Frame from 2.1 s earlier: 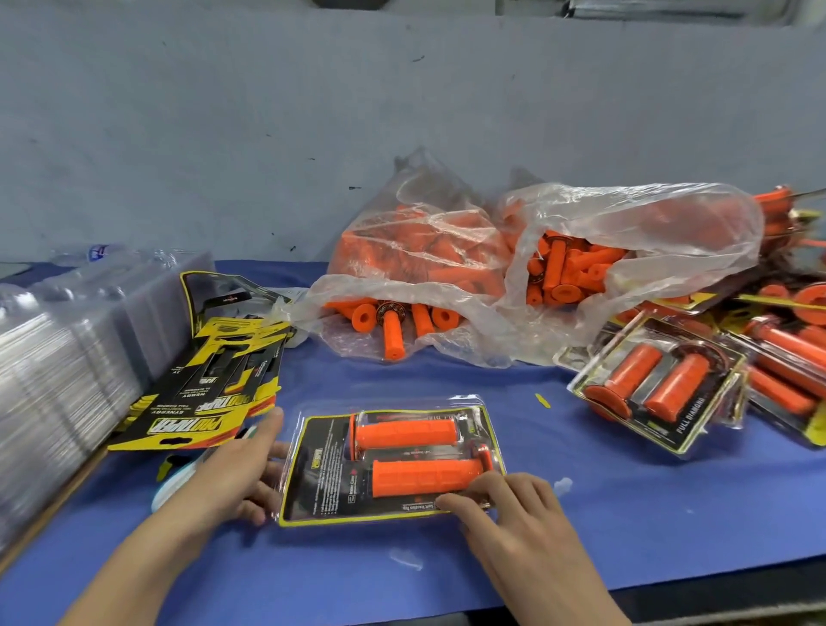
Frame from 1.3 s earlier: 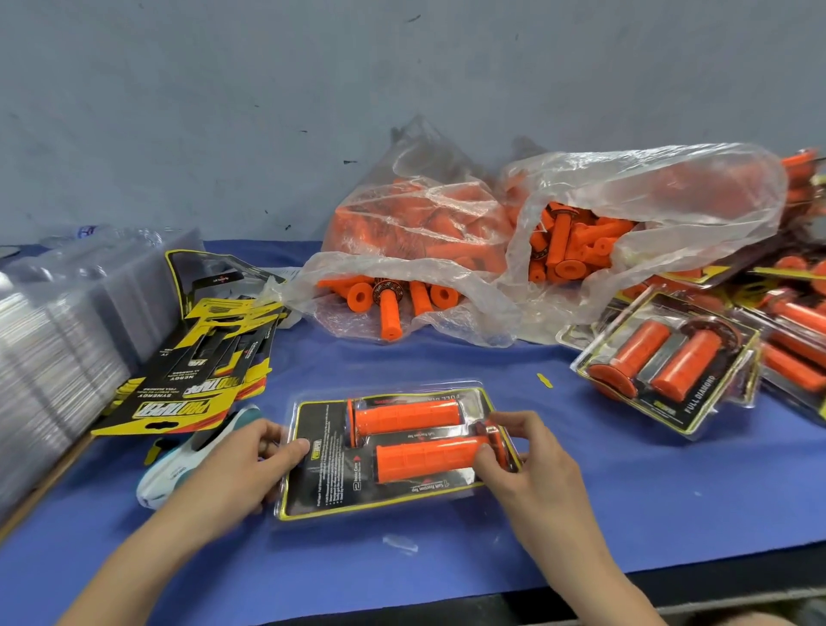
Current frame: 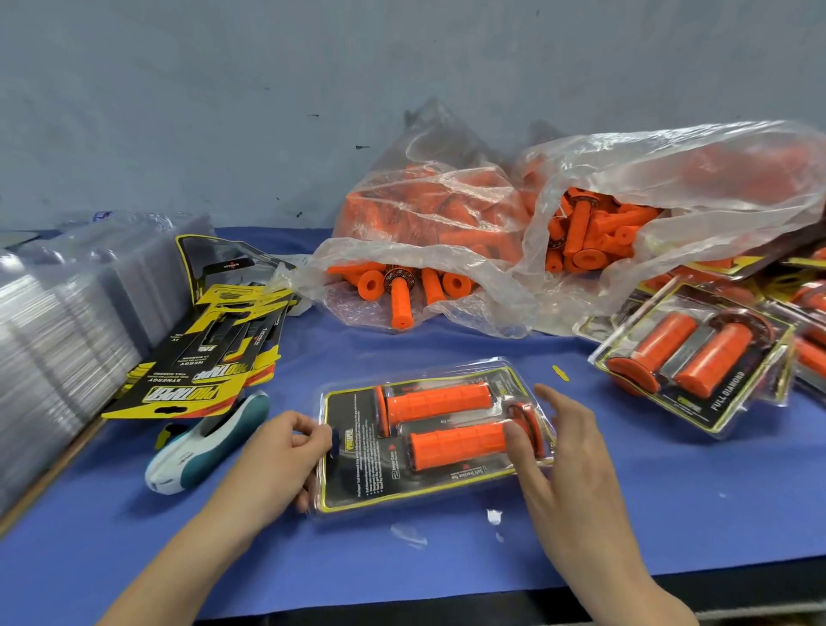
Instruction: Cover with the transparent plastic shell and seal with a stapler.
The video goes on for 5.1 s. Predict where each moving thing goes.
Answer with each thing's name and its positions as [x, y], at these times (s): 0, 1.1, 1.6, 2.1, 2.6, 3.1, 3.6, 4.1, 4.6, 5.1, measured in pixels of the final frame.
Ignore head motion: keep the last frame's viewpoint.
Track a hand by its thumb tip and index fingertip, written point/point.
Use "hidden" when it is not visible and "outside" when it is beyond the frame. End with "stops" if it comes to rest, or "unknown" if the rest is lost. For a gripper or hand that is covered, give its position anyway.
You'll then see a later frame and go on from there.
blister pack of orange handle grips: [430, 436] [424, 428] [460, 418] [450, 430] [417, 401] [431, 400] [437, 409] [444, 402] [466, 410] [440, 418]
left hand: [326, 425]/[319, 444] [464, 462]/[459, 466] [396, 471]/[385, 479] [386, 477]/[378, 488] [408, 476]/[394, 490] [418, 462]/[409, 475] [413, 458]/[404, 468] [389, 433]/[375, 442] [414, 459]/[405, 460] [429, 488]/[427, 484]
right hand: [513, 427]/[530, 388] [509, 480]/[477, 465] [544, 451]/[536, 450] [513, 471]/[492, 478] [425, 503]/[419, 472] [507, 463]/[486, 459] [476, 485]/[477, 485] [500, 464]/[513, 460] [503, 455]/[493, 455] [485, 460]/[474, 463]

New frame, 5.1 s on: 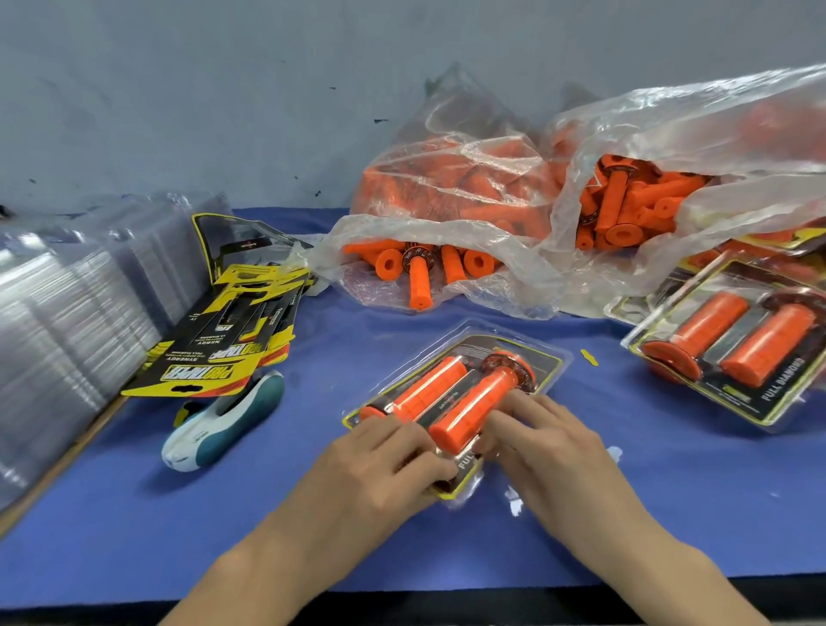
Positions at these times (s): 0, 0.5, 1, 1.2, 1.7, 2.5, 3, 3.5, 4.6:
blister pack of orange handle grips: [458, 403] [448, 386] [455, 382] [459, 382] [463, 378] [460, 375] [448, 383] [423, 390] [451, 385]
left hand: [445, 475]/[443, 471] [442, 463]/[442, 454] [435, 458]/[439, 445] [409, 448]/[414, 435] [429, 453]/[426, 439] [430, 438]/[419, 437] [448, 455]/[430, 460] [458, 449]/[443, 457] [390, 420]/[382, 425]
right hand: [505, 447]/[494, 451] [454, 467]/[472, 466] [462, 460]/[468, 459] [473, 460]/[477, 459] [470, 446]/[468, 452] [469, 447]/[461, 447] [481, 453]/[474, 456] [482, 464]/[478, 468] [534, 425]/[543, 427]

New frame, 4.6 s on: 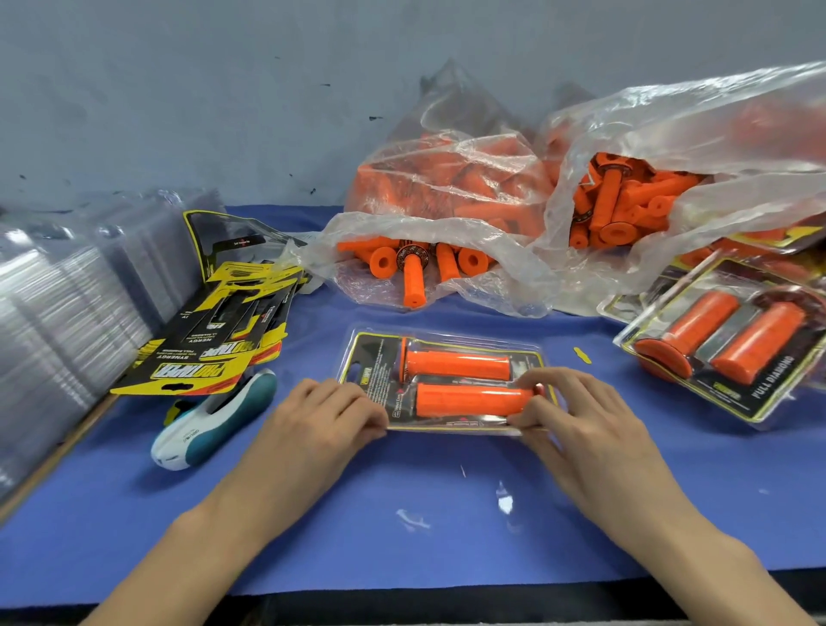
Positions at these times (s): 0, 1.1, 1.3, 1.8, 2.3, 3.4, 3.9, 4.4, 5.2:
blister pack of orange handle grips: [443, 383] [449, 377] [450, 379] [463, 378] [463, 378] [461, 381] [462, 383] [473, 379] [471, 388]
teal and white stapler: [213, 421] [227, 408] [252, 409] [317, 474] [355, 454] [368, 449] [370, 459] [311, 466] [209, 425]
left hand: [382, 418]/[374, 423] [271, 416]/[220, 363] [264, 359]/[290, 359] [349, 401]/[383, 450] [380, 385]/[405, 439] [392, 382]/[409, 431] [399, 391]/[409, 446] [358, 401]/[348, 476] [362, 393]/[365, 418]
right hand: [526, 422]/[535, 425] [448, 430]/[431, 413] [456, 433]/[430, 409] [472, 434]/[434, 402] [463, 433]/[431, 408] [443, 426]/[424, 400] [408, 424]/[395, 391] [419, 420]/[407, 387] [421, 429]/[418, 429]

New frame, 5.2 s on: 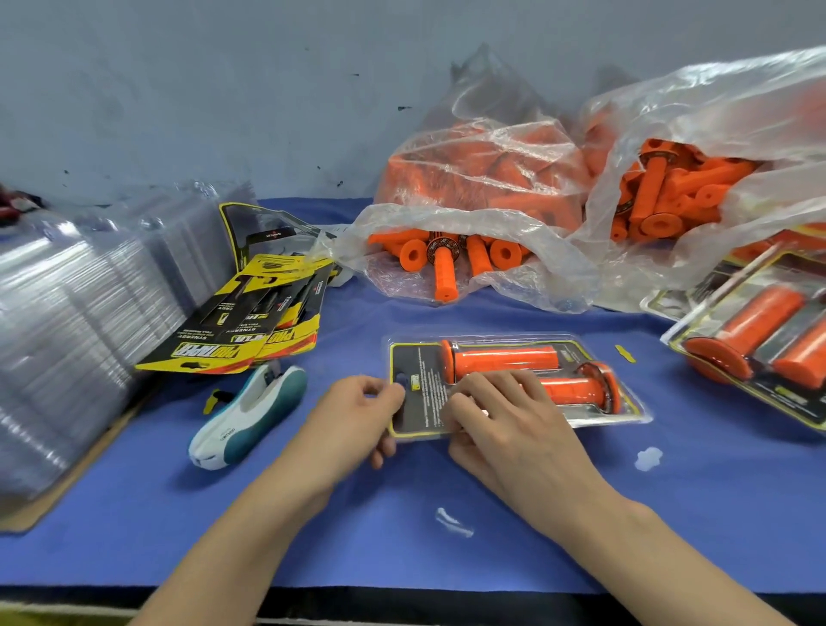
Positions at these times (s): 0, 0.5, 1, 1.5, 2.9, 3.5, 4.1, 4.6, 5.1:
blister pack of orange handle grips: [512, 385] [455, 365] [459, 373] [471, 379] [487, 372] [482, 372] stops
teal and white stapler: [248, 417] [248, 417] [248, 417] [248, 417] [248, 417] [273, 400] [351, 463] [397, 439] [435, 452]
left hand: [397, 387]/[401, 412] [403, 428]/[399, 445] [419, 409]/[406, 438] [436, 416]/[433, 433] [376, 384]/[377, 387] [300, 401]/[259, 386] [386, 395]/[406, 435] [423, 372]/[450, 409] [465, 380]/[487, 428]
right hand: [461, 425]/[458, 425] [563, 419]/[494, 373] [473, 463]/[459, 468] [482, 443]/[480, 448] [493, 412]/[492, 413] [498, 409]/[489, 411] [523, 413]/[467, 391] [519, 419]/[465, 395] [483, 413]/[491, 427]

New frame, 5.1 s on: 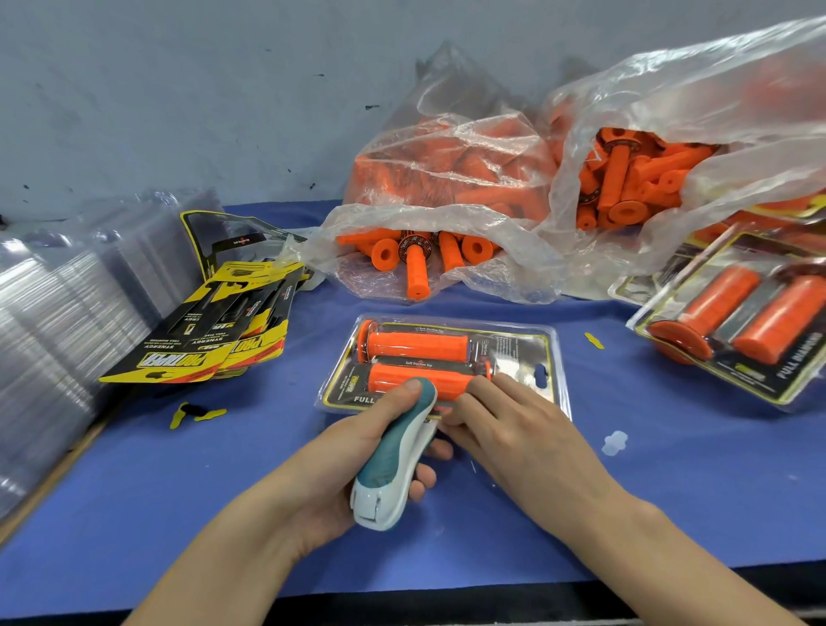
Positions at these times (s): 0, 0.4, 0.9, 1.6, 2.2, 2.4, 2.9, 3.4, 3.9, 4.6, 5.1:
blister pack of orange handle grips: [445, 370] [444, 370] [444, 369] [447, 371] [476, 374] [478, 375] [484, 367] [477, 389] [473, 396] [464, 395] [445, 395]
teal and white stapler: [395, 453] [397, 455] [396, 451] [354, 454] [370, 479] [368, 484] [231, 417] [170, 426] stops
left hand: [426, 379]/[453, 425] [429, 378]/[453, 427] [421, 380]/[447, 423] [383, 386]/[406, 425] [413, 396]/[434, 448] [415, 397]/[436, 444] [293, 415]/[240, 409] [343, 386]/[357, 402] [349, 386]/[354, 417] [343, 372]/[349, 383] [376, 413]/[352, 431]
right hand: [449, 410]/[459, 423] [454, 418]/[455, 429] [462, 421]/[451, 422] [457, 422]/[457, 422] [436, 423]/[407, 398] [438, 426]/[407, 397] [447, 417]/[429, 411] [429, 438]/[435, 441] [437, 453]/[433, 444] [459, 451]/[448, 449] [522, 423]/[484, 422]

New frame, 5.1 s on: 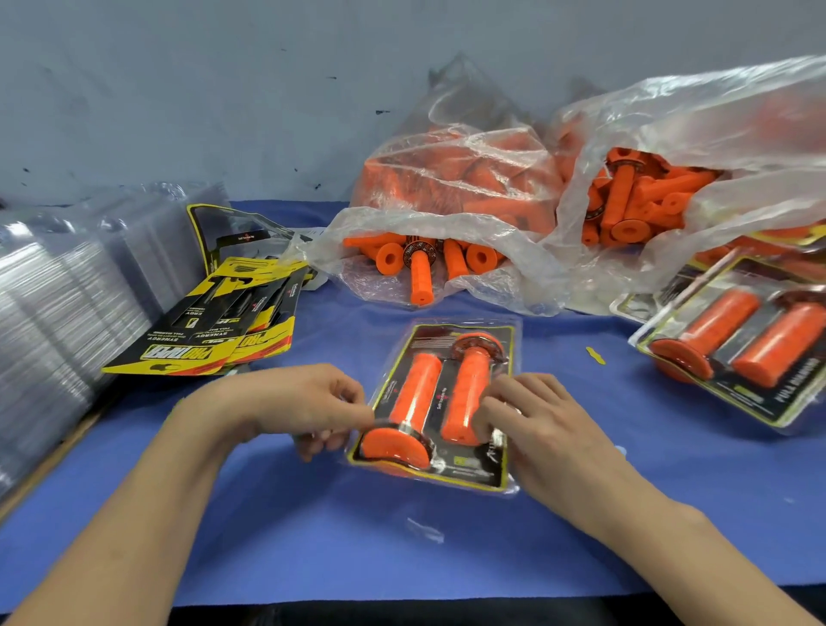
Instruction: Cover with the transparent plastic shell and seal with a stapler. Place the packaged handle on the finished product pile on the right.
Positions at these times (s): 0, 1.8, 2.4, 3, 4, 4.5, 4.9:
blister pack of orange handle grips: [441, 403] outside hidden hidden hidden hidden hidden

